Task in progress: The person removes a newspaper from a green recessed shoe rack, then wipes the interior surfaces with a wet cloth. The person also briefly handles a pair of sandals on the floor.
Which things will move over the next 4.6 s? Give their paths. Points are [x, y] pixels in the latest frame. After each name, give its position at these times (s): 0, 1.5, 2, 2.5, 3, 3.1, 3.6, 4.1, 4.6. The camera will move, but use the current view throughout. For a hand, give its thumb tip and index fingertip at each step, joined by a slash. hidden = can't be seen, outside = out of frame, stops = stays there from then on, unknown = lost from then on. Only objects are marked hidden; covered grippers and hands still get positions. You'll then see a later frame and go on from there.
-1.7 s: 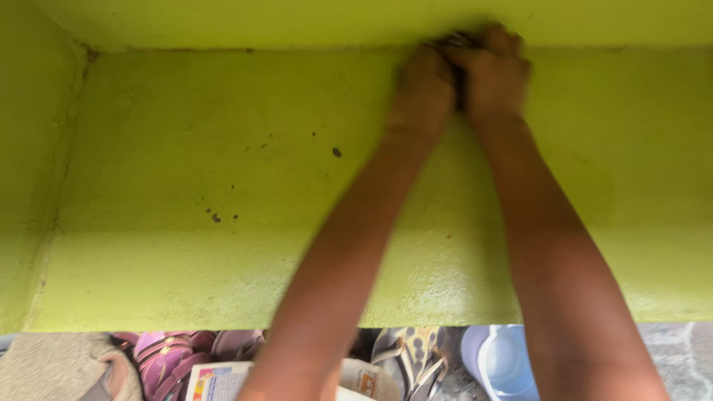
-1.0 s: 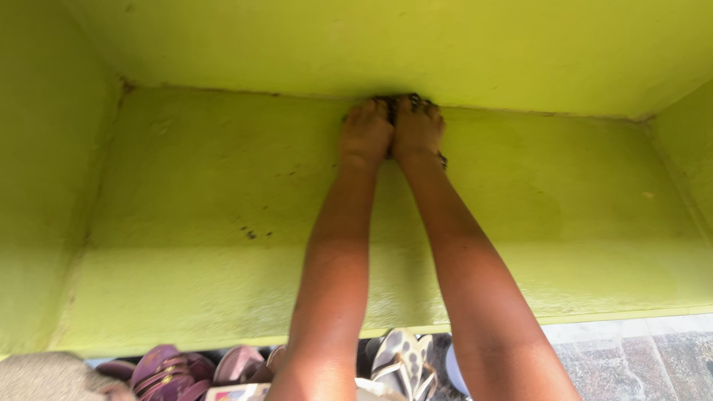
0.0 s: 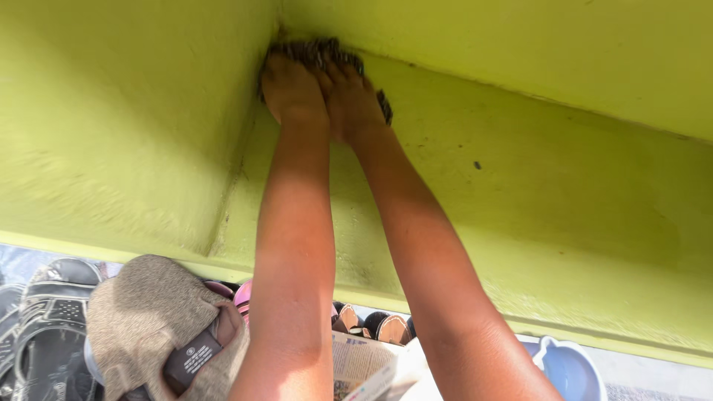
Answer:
dark floral patterned cloth: [323, 72] [628, 279] [676, 171] outside outside outside outside outside outside
left hand: [305, 85]/[291, 72] [609, 320]/[600, 281] [656, 203]/[659, 168] outside outside [711, 211]/[703, 176] outside outside outside
right hand: [319, 114]/[313, 62] [624, 296]/[636, 270] [661, 176]/[672, 156] outside outside [706, 147]/[705, 144] outside outside outside

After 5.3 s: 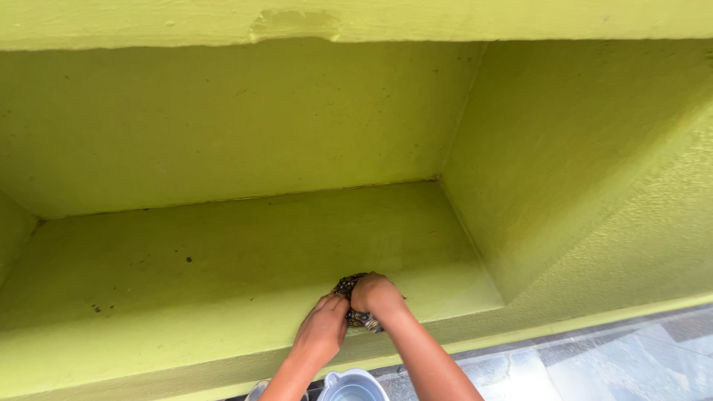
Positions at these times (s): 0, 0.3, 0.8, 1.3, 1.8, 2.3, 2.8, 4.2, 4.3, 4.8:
dark floral patterned cloth: [356, 299] [380, 284] [362, 239] [362, 237] [460, 243] [470, 292] [325, 260] [416, 195] [414, 197] [410, 193]
left hand: [342, 318]/[347, 300] [318, 264]/[317, 252] [349, 264]/[349, 255] [363, 258]/[351, 238] [462, 274]/[457, 247] [443, 323]/[452, 299] [340, 297]/[328, 271] [404, 228]/[396, 205] stops
right hand: [362, 294]/[368, 295] [375, 272]/[368, 284] [395, 231]/[397, 219] [366, 260]/[366, 237] [472, 272]/[476, 252] [462, 330]/[469, 316] [347, 279]/[340, 259] [433, 186]/[439, 170] [431, 189]/[439, 173] [419, 190]/[429, 178]

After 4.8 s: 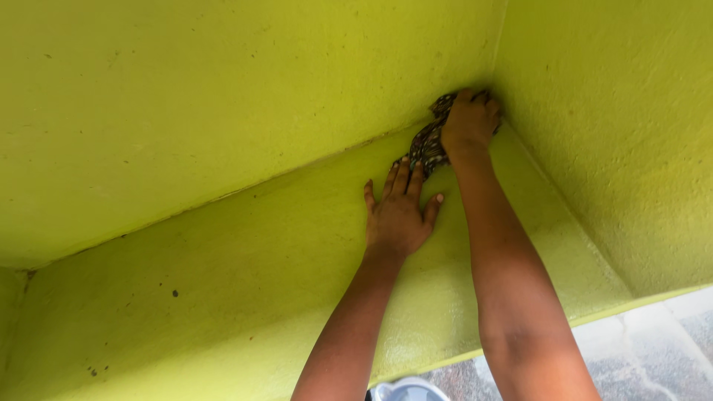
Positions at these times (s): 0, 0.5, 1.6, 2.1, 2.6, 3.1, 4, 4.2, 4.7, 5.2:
dark floral patterned cloth: [438, 134] [434, 134] [418, 140] [424, 136] [440, 134] [368, 164] [394, 151] [418, 141] [448, 151] [441, 154]
right hand: [452, 122]/[465, 99] [448, 131]/[468, 108] [431, 143]/[429, 139] [425, 139]/[429, 136] [423, 134]/[441, 116] [340, 179]/[324, 168] [368, 159]/[353, 150] [411, 146]/[401, 135] [469, 120]/[480, 95] [469, 119]/[483, 86]

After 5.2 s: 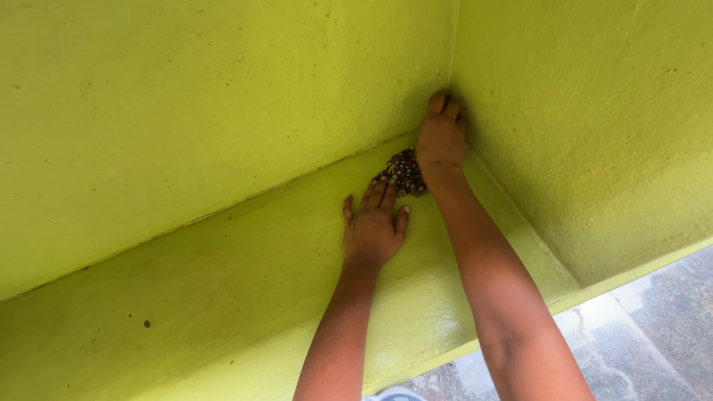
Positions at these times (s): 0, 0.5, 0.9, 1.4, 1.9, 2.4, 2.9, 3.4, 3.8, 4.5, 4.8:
dark floral patterned cloth: [409, 168] [409, 167] [413, 165] [407, 168] [388, 182] [414, 168] [430, 209] [437, 298] [277, 369] [266, 369] [249, 337]
left hand: [405, 206]/[390, 181] [405, 207]/[391, 180] [404, 208]/[389, 182] [404, 208]/[392, 182] [404, 212]/[391, 186] [403, 205]/[390, 178] [412, 223]/[407, 214] [393, 334]/[390, 312] [242, 399]/[241, 380] [182, 361]/[195, 357] [197, 364]/[197, 330]
right hand: [431, 135]/[440, 104] [425, 136]/[443, 123] [420, 135]/[431, 127] [427, 134]/[444, 119] [343, 173]/[355, 173] [431, 150]/[437, 140] [471, 201]/[479, 202] [477, 284]/[488, 283] [314, 353]/[321, 349] [282, 349]/[277, 356] [301, 286]/[310, 253]

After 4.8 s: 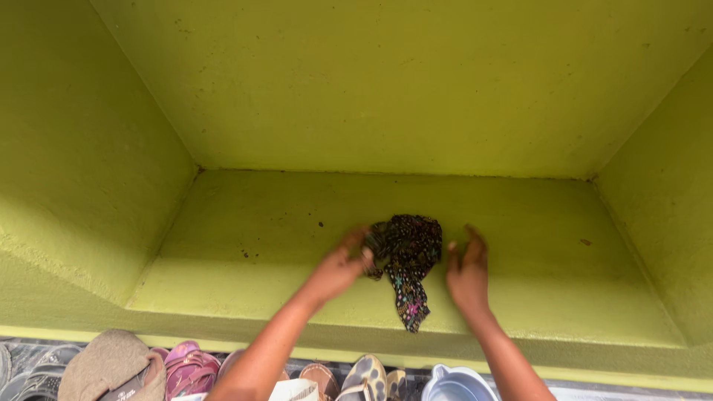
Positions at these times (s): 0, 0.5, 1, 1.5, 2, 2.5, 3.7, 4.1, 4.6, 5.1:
dark floral patterned cloth: [407, 256] [407, 242] [354, 207] [270, 189] [466, 186] [461, 179] [494, 180] [429, 182] [358, 175] [456, 170]
left hand: [369, 254]/[367, 234] [417, 285]/[410, 248] [359, 224]/[350, 198] [302, 211]/[277, 184] [438, 225]/[445, 200] [421, 199]/[422, 173] [452, 213]/[458, 181] [382, 185]/[386, 158] [346, 190]/[357, 164] [459, 190]/[457, 169]
right hand: [451, 242]/[467, 222] [439, 240]/[446, 227] [388, 221]/[390, 209] [310, 210]/[299, 195] [459, 178]/[477, 168] [446, 176]/[465, 184] [492, 194]/[491, 181] [406, 188]/[412, 174] [370, 202]/[363, 176] [479, 180]/[469, 171]

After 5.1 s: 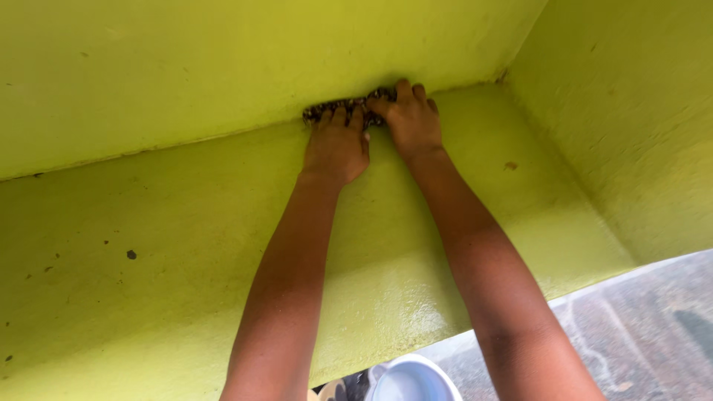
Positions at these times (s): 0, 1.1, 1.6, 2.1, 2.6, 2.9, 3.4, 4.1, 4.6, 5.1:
dark floral patterned cloth: [354, 109] [296, 135] [413, 139] [341, 295] outside [148, 290] [99, 229] outside [102, 191] [36, 214]
left hand: [364, 137]/[355, 108] [310, 163]/[281, 146] [413, 183]/[395, 167] [327, 344]/[311, 319] outside/[167, 364] [109, 305]/[82, 262] [112, 261]/[102, 226] outside [104, 208]/[100, 185] [27, 239]/[2, 233]
right hand: [387, 116]/[372, 107] [344, 138]/[325, 127] [450, 160]/[435, 139] [362, 319]/[371, 298] outside/[269, 361] [192, 277]/[189, 222] [121, 237]/[117, 203] [29, 260]/[9, 227] [140, 228]/[112, 209] [87, 239]/[31, 204]

